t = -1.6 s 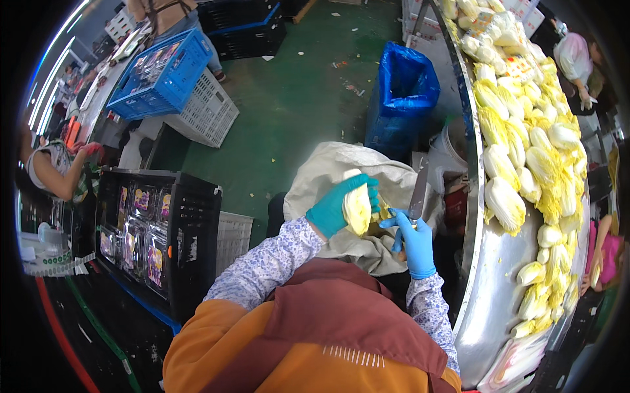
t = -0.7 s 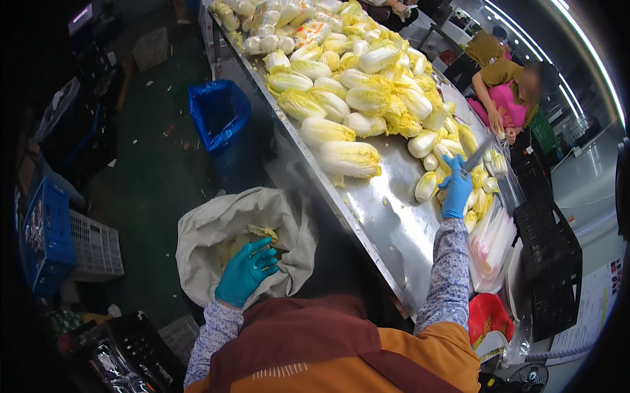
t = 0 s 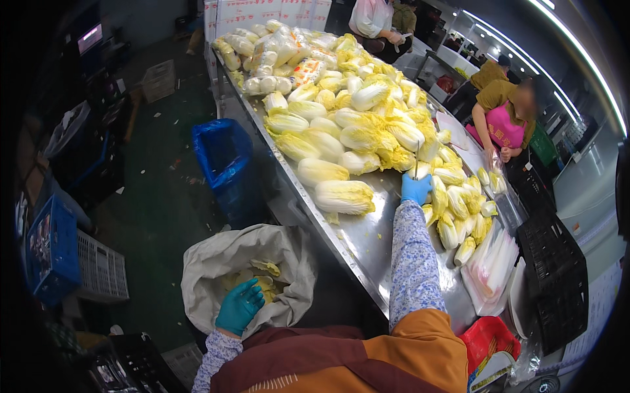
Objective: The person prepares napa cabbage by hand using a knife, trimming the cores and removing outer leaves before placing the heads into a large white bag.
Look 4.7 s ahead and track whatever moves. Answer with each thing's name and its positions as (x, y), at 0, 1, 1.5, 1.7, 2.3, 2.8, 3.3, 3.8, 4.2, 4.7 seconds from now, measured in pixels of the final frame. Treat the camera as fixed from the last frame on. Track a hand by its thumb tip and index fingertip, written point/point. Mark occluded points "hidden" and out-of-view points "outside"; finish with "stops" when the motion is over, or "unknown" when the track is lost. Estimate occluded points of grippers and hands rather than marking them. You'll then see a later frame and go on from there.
kitchen knife: (416, 165) (276, 284) (241, 299) (246, 298) (279, 291) (255, 260) (250, 245) (254, 247) (266, 245) (255, 243)
pale yellow napa cabbage: (419, 171) (233, 301) (227, 303) (228, 305) (234, 321) (232, 294) (230, 288) (240, 281) (248, 277) (235, 280)
left hand: (242, 286)/(253, 280) (252, 304)/(244, 282) (249, 308)/(237, 287) (249, 309)/(238, 290) (249, 324)/(242, 304) (234, 291)/(231, 268) (215, 273)/(228, 266) (227, 264)/(225, 254) (247, 276)/(238, 256) (220, 272)/(235, 260)
right hand: (409, 175)/(433, 175) (273, 293)/(276, 282) (264, 301)/(265, 293) (267, 300)/(267, 291) (284, 296)/(289, 290) (248, 285)/(247, 269) (251, 265)/(251, 239) (250, 279)/(246, 256) (263, 275)/(256, 254) (258, 275)/(249, 252)

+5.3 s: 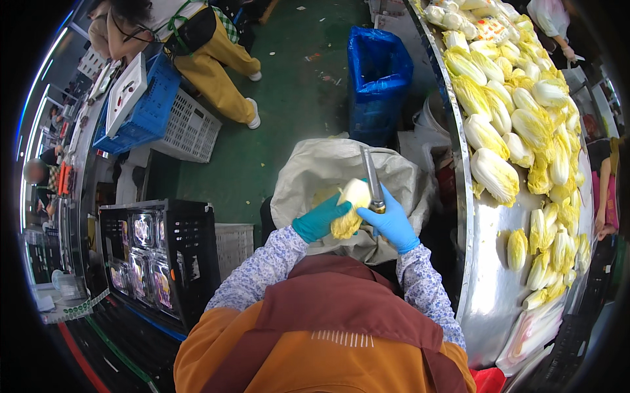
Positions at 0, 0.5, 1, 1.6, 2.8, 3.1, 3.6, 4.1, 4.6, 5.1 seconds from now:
kitchen knife: (373, 184) (387, 182) (373, 174) (378, 173) (368, 177) (381, 182) (406, 220) (551, 246) (514, 234) (458, 216)
pale yellow napa cabbage: (351, 207) (355, 208) (352, 200) (341, 199) (351, 201) (329, 213) (354, 205) (534, 232) hidden hidden
leafy yellow napa cabbage: hidden hidden hidden hidden hidden hidden hidden (578, 226) (564, 185) (547, 190)
left hand: (343, 197)/(357, 190) (354, 197)/(356, 182) (348, 188)/(354, 175) (327, 173)/(353, 174) (359, 192)/(369, 186) (340, 208)/(356, 198) (358, 197)/(372, 182) (357, 198)/(374, 201) (349, 199)/(362, 200) (398, 197)/(414, 212)
right hand: (363, 209)/(374, 180) (372, 205)/(378, 183) (362, 199)/(372, 175) (376, 195)/(386, 170) (357, 208)/(365, 189) (373, 215)/(376, 197) (383, 218)/(387, 200) (536, 240)/(524, 239) (547, 192)/(571, 188) (521, 211)/(556, 194)

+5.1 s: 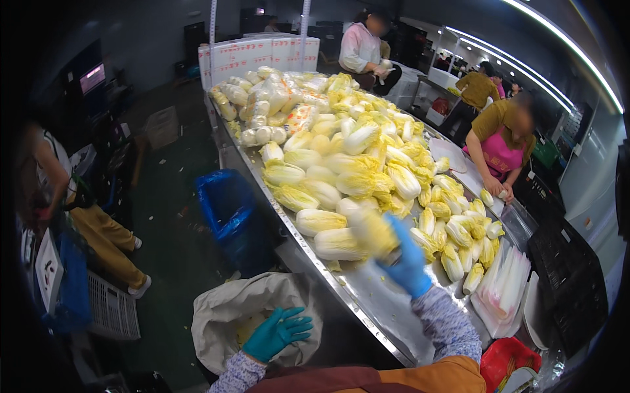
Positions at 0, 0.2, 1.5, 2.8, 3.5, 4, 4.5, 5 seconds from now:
kitchen knife: (325, 296) (299, 304) (257, 310) (252, 334) (277, 342) (278, 329) (265, 304) (249, 311)
leafy yellow napa cabbage: (372, 231) (289, 309) (252, 342) (238, 341) (252, 356) (245, 353) (235, 335) (242, 331)
left hand: (276, 308)/(301, 311) (256, 299)/(294, 299) (244, 331)/(258, 323) (254, 349)/(244, 326) (262, 360)/(258, 345) (257, 362)/(251, 339) (232, 335)/(241, 323) (241, 330)/(237, 316)
right hand: (377, 255)/(393, 220) (312, 328)/(288, 299) (258, 334)/(263, 320) (273, 337)/(267, 327) (287, 345)/(285, 339) (285, 343)/(286, 335) (265, 322)/(262, 308) (256, 331)/(250, 311)

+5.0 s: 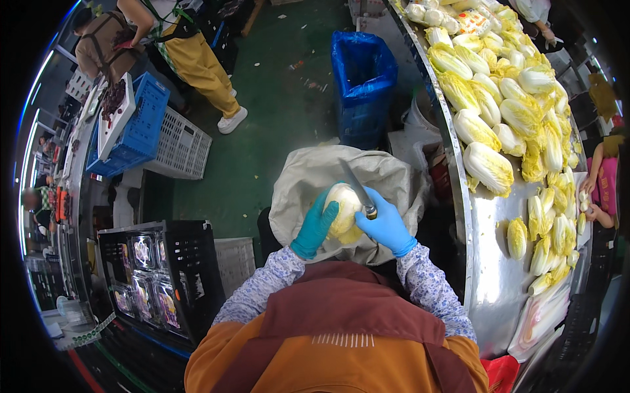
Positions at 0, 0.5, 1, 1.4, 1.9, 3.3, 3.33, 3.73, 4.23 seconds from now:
kitchen knife: (358, 190) (366, 185) (375, 190) (362, 183) (350, 182) (346, 195) (350, 196) (355, 191) (346, 200)
left hand: (338, 207)/(337, 188) (345, 208)/(342, 187) (337, 212)/(339, 190) (337, 196)/(338, 181) (349, 204)/(342, 185) (338, 207)/(341, 194) (337, 207)/(341, 195) (340, 206)/(346, 201) (339, 204)/(345, 201)
right hand: (356, 215)/(358, 189) (360, 216)/(360, 188) (374, 206)/(372, 185) (353, 213)/(359, 185) (353, 210)/(351, 187) (354, 217)/(352, 199) (355, 217)/(352, 199) (358, 213)/(360, 201) (350, 221)/(353, 192)

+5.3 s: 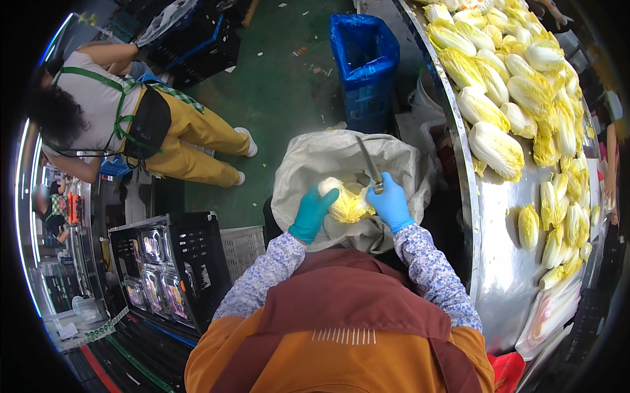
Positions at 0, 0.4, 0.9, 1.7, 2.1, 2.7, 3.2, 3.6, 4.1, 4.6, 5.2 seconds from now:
kitchen knife: (370, 167) (356, 191) (360, 181) (362, 187) (349, 190) (345, 217) (343, 210) (345, 213) (378, 194) (381, 204) (497, 225)
leafy yellow napa cabbage: (340, 199) (340, 204) (337, 209) (333, 203) (341, 205) (334, 221) (332, 225) (336, 220) (345, 220) (342, 203) (481, 211)
left hand: (338, 193)/(337, 184) (334, 197)/(344, 184) (337, 196)/(352, 197) (346, 216)/(345, 197) (358, 219)/(359, 201) (343, 221)/(352, 219) (340, 223)/(353, 221) (347, 232)/(352, 220) (360, 237)/(362, 210) (348, 211)/(345, 187) (386, 238)/(393, 210)
right hand: (369, 187)/(375, 179) (353, 204)/(358, 181) (356, 202)/(361, 185) (361, 213)/(368, 192) (348, 211)/(358, 210) (360, 225)/(362, 214) (364, 221)/(368, 216) (366, 220)/(370, 214) (384, 205)/(391, 204) (399, 220)/(402, 218) (506, 215)/(496, 217)

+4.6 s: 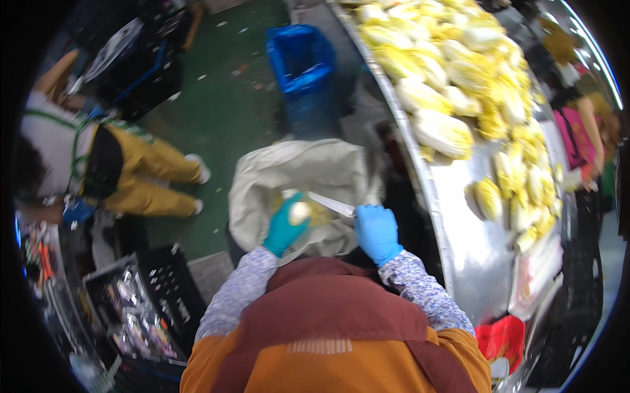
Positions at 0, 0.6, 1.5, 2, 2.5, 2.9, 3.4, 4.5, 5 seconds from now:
kitchen knife: (337, 206) (456, 203) (471, 136) (358, 179) (317, 183) (299, 220) (314, 218) (325, 167) (322, 174)
leafy yellow napa cabbage: (299, 212) (436, 193) hidden hidden hidden hidden hidden hidden hidden
large napa cabbage: (443, 134) (443, 134) (452, 138) (329, 210) (280, 241) (291, 238) (290, 248) (298, 210) (301, 208)
left hand: (307, 219)/(299, 197) (348, 238)/(349, 209) (326, 223)/(333, 217) (333, 219)/(333, 193) (270, 252)/(294, 224) (290, 245)/(302, 217) (291, 258)/(300, 230) (285, 198)/(298, 194) (290, 194)/(298, 183)
right hand: (358, 218)/(360, 216) (463, 191)/(453, 195) (451, 148)/(461, 132) (341, 217)/(346, 203) (323, 204)/(327, 186) (327, 226)/(328, 215) (329, 226)/(332, 219) (325, 190)/(332, 164) (325, 201)/(323, 173)

